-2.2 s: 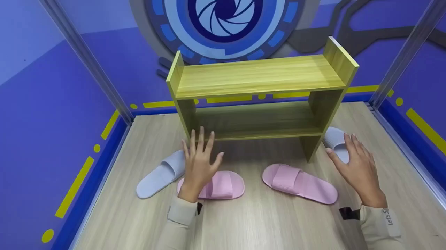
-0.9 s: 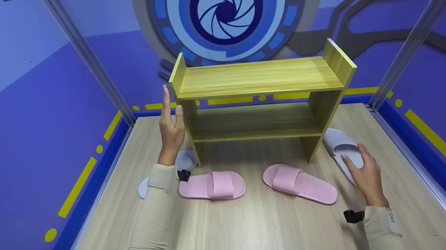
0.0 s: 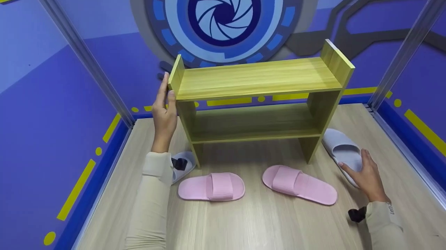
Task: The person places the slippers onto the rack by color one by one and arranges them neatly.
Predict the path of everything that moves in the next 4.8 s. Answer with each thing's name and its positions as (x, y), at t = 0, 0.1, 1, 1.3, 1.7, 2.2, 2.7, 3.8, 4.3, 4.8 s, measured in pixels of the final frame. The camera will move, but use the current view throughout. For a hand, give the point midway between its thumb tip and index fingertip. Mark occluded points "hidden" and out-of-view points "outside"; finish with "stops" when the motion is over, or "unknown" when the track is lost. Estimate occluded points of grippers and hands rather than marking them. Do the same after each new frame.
right hand: (354, 158) (355, 160) (352, 163) (351, 163) (351, 163) (352, 164) (350, 166) (354, 167) (357, 167) (359, 169)

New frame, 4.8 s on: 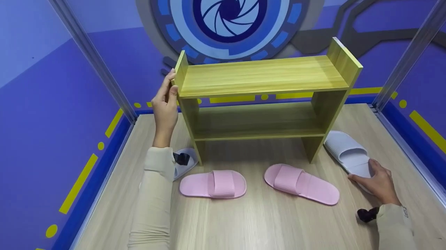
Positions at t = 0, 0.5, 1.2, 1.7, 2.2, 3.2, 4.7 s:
white slipper: (351, 156) (352, 158) (357, 159) (360, 162) (362, 168) (347, 156) (325, 127)
right hand: (362, 170) (364, 171) (373, 169) (383, 173) (385, 174) (367, 163) (347, 135)

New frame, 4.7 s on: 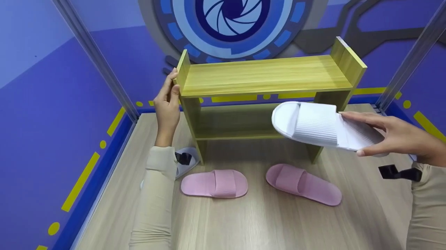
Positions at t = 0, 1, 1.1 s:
white slipper: (328, 128) (313, 96) (312, 95)
right hand: (350, 136) (335, 114) (333, 112)

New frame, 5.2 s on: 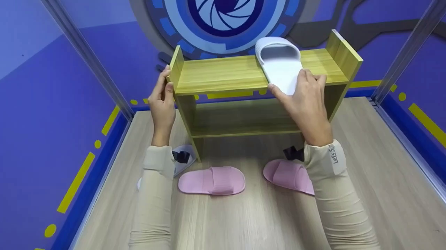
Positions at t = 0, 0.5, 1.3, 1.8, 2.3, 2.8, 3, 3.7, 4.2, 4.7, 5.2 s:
right hand: (287, 84) (285, 83) (289, 82) (311, 74) (342, 69) (354, 64) stops

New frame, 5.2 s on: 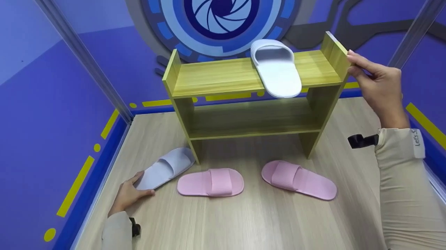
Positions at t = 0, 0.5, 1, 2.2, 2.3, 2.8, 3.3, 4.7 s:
white slipper: (163, 172) (160, 172) (159, 172) (172, 170) (174, 168) (187, 163) (196, 158) (210, 135)
left hand: (152, 183) (147, 182) (143, 181) (155, 178) (157, 176) (166, 171) (174, 167) (184, 148)

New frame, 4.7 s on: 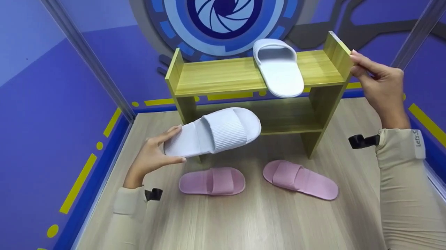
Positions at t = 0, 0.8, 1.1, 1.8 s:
white slipper: (212, 133) (216, 122) (218, 120) (217, 104)
left hand: (186, 146) (190, 139) (190, 137) (190, 125)

